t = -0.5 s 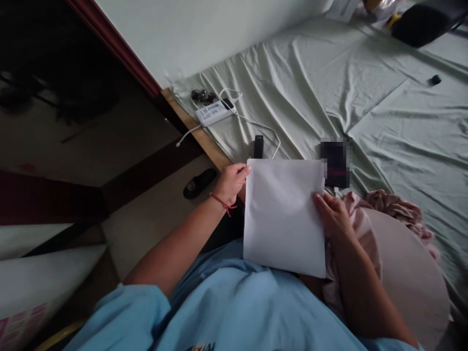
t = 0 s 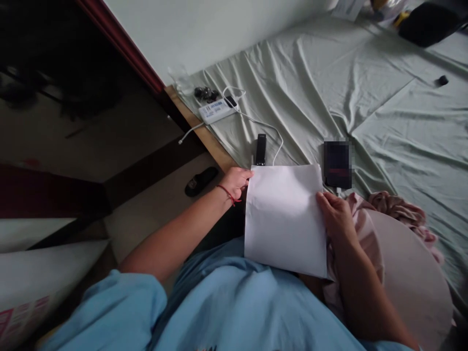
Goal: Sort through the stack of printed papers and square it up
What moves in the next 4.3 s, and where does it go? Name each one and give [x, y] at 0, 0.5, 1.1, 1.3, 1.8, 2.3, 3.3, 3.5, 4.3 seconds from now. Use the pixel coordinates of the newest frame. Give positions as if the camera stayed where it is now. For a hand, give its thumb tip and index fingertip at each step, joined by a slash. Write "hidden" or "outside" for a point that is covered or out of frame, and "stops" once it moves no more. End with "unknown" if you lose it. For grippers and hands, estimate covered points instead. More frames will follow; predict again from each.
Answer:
stack of white paper sheets: [285, 219] [288, 217] [288, 217] [288, 217] [291, 206] [291, 198] [290, 189] [292, 192] [288, 186]
left hand: [261, 176]/[252, 176] [256, 170]/[253, 174] [245, 164]/[264, 157] [246, 165]/[264, 156] [241, 172]/[253, 181] [259, 187]/[253, 199] [259, 179]/[249, 195] [254, 179]/[252, 187] [255, 177]/[252, 188]

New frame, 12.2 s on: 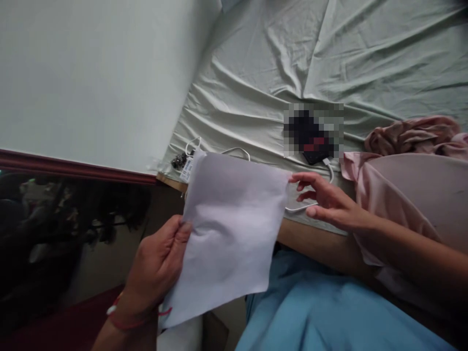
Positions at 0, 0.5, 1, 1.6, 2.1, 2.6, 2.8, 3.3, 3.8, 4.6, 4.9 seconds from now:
stack of white paper sheets: [228, 232] [272, 209] [287, 220] [301, 240] [303, 229] [304, 225] [305, 223] [306, 227] [289, 215] [274, 201] [273, 200]
left hand: [192, 225]/[188, 242] [234, 215]/[238, 213] [230, 191]/[235, 189] [242, 200]/[242, 201] [243, 197]/[242, 201] [236, 194]/[239, 194] [228, 190]/[231, 178] [232, 199]/[240, 180] unknown
right hand: [303, 212]/[292, 182] [302, 189]/[292, 189] [298, 196]/[300, 201] [295, 201]/[316, 208] [299, 194]/[318, 202] unknown

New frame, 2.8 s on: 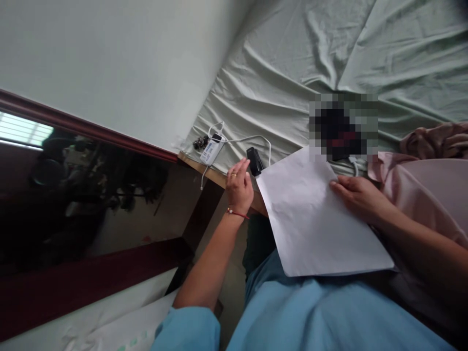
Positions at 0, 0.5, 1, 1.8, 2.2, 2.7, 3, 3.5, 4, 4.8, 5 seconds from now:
stack of white paper sheets: [319, 216] [320, 219] [306, 204] [291, 190] [290, 189] [292, 189] [297, 192] [299, 190] [292, 188] [287, 188] [281, 182]
left hand: [246, 174]/[250, 163] [248, 184]/[258, 167] unknown
right hand: [327, 185]/[337, 194] [324, 183]/[331, 195] [336, 177]/[328, 182] [326, 181]/[329, 187] [328, 179]/[329, 189] [332, 175]/[331, 184] [332, 175]/[332, 183] [329, 178]/[333, 188] [327, 180]/[329, 183] stops

